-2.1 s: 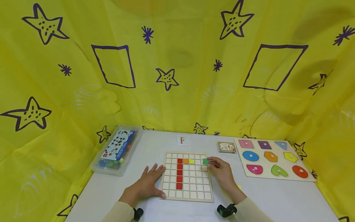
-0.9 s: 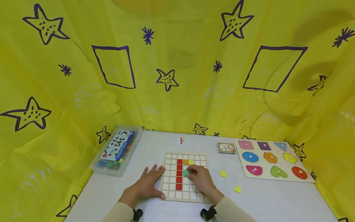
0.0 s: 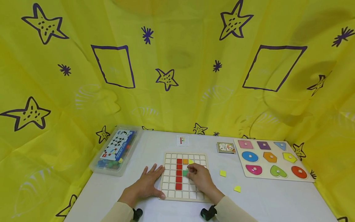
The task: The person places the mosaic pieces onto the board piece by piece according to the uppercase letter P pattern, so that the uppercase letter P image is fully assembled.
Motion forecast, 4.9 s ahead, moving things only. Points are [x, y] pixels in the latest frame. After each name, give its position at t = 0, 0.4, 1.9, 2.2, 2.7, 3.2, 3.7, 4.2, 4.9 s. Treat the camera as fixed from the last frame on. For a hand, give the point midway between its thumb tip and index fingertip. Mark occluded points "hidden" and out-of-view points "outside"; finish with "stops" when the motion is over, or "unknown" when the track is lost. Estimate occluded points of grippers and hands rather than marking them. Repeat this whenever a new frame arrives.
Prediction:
yellow quarter-circle tile: [237, 189] [237, 189] hidden [237, 188] [240, 182] stops
right hand: [189, 172] [194, 168] [236, 183] [239, 188] [242, 183] [242, 184] [243, 183] [241, 184] [242, 181]

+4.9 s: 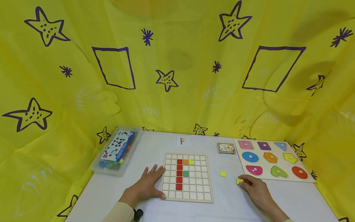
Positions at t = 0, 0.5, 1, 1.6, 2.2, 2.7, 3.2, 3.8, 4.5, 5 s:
yellow quarter-circle tile: [239, 181] [231, 172] [214, 165] [193, 173] stops
yellow square tile: [223, 174] [223, 174] [223, 174] [223, 174] [223, 174] [223, 174] [223, 174] [223, 174] [223, 174] [225, 165]
right hand: [242, 181] [233, 173] [217, 166] [195, 173] [194, 174] [195, 171] [199, 168] [223, 170] [228, 175] [229, 168]

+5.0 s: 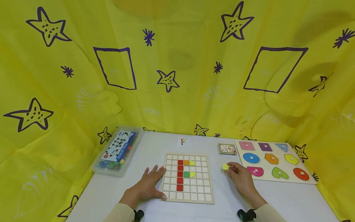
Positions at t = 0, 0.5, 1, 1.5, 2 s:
yellow square tile: [226, 166] [217, 162] [206, 160] [194, 166] hidden
right hand: [230, 169] [223, 162] [210, 161] [198, 166] unknown

